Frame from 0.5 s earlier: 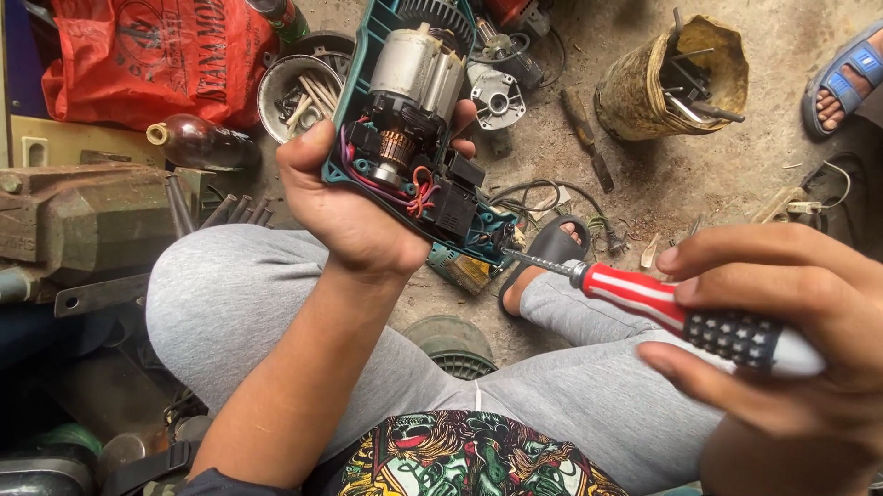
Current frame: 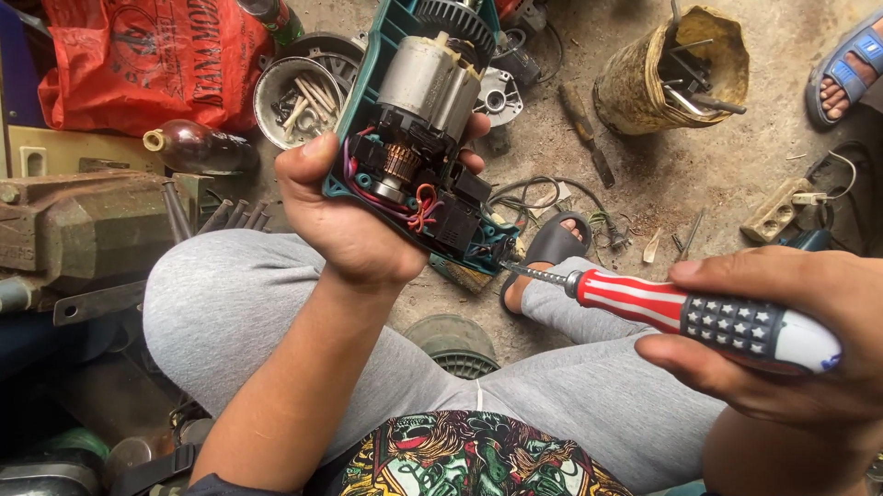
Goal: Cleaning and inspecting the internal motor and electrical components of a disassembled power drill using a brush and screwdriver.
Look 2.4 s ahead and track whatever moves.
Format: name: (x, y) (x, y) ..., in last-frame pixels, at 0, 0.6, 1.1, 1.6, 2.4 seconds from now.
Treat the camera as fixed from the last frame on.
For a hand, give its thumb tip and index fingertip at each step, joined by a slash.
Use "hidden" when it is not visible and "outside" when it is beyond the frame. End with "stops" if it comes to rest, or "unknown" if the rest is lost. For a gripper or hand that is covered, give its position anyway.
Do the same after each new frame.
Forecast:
opened teal power drill: (418, 141) (415, 139) (413, 135) (419, 138) (439, 112)
stars-and-stripes screwdriver: (676, 309) (659, 308) (646, 309) (857, 130) (566, 213)
left hand: (325, 146)/(423, 60) (320, 145)/(420, 57) (324, 143)/(416, 53) (320, 128)/(420, 48) (342, 147)/(455, 69)
right hand: (644, 350)/(697, 266) (643, 352)/(693, 285) (648, 358)/(663, 289) (834, 238)/(830, 156) (489, 266)/(526, 244)

